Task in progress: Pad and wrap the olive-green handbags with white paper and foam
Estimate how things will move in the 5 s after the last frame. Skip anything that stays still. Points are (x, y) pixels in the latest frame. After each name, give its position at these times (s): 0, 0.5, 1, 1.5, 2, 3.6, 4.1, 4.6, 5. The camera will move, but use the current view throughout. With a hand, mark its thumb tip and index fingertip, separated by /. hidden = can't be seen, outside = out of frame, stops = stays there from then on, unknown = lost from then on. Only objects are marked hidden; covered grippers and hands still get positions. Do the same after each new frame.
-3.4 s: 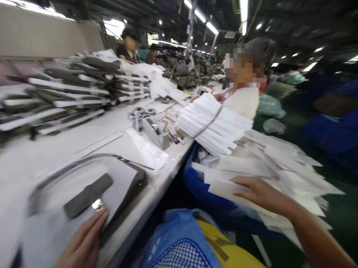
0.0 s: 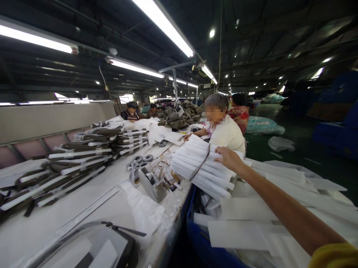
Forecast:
olive-green handbag with white paper wrap: (92, 253) (92, 253) outside outside outside outside outside outside outside
flat white foam pad: (105, 256) (105, 256) outside outside outside outside outside outside outside
long white foam stick: (208, 152) (215, 151) (180, 209) outside hidden hidden hidden hidden outside
right hand: (215, 159)/(216, 153) (236, 166)/(235, 162) (207, 206)/(202, 199) outside outside (134, 257)/(133, 244) unknown

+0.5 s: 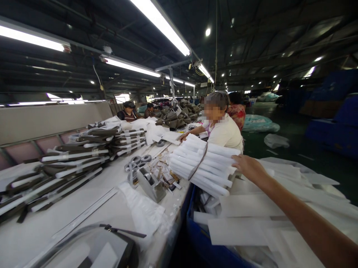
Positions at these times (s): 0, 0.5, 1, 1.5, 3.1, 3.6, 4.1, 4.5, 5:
olive-green handbag with white paper wrap: (95, 255) outside outside outside outside outside outside outside outside
flat white foam pad: (105, 258) outside outside outside outside outside outside outside outside
long white foam stick: (214, 150) (181, 210) outside hidden hidden hidden hidden outside outside
right hand: (235, 164)/(234, 160) (207, 205)/(203, 198) outside outside (135, 259)/(134, 246) unknown

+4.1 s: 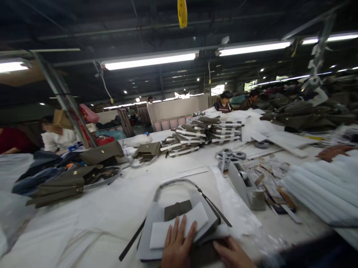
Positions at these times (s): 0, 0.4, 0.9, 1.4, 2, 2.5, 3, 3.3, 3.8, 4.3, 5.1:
olive-green handbag with white paper wrap: (179, 220) (175, 216) (170, 213) (169, 215) (171, 213) (179, 218) (181, 220) (182, 219) (178, 222) stops
flat white foam pad: (179, 227) (170, 220) (163, 215) (166, 218) (168, 217) (178, 221) (184, 227) (184, 227) (179, 231) stops
long white foam stick: hidden (203, 222) (191, 218) (191, 218) (191, 218) hidden hidden hidden hidden hidden hidden
clear plastic strip: (232, 205) (232, 205) (228, 200) (216, 212) hidden hidden hidden hidden (191, 182) (187, 181) (196, 211)
left hand: (179, 243)/(194, 222) (182, 234)/(183, 214) (176, 226)/(174, 206) (176, 227)/(175, 207) (177, 229)/(178, 210) (184, 236)/(194, 219) (191, 241)/(199, 225) (194, 240)/(200, 225) (186, 248)/(197, 231) (186, 247)/(197, 231) (187, 245)/(196, 228)
right hand: (213, 234)/(208, 226) (203, 230)/(202, 212) (235, 207)/(231, 204) (221, 230)/(217, 231) unknown

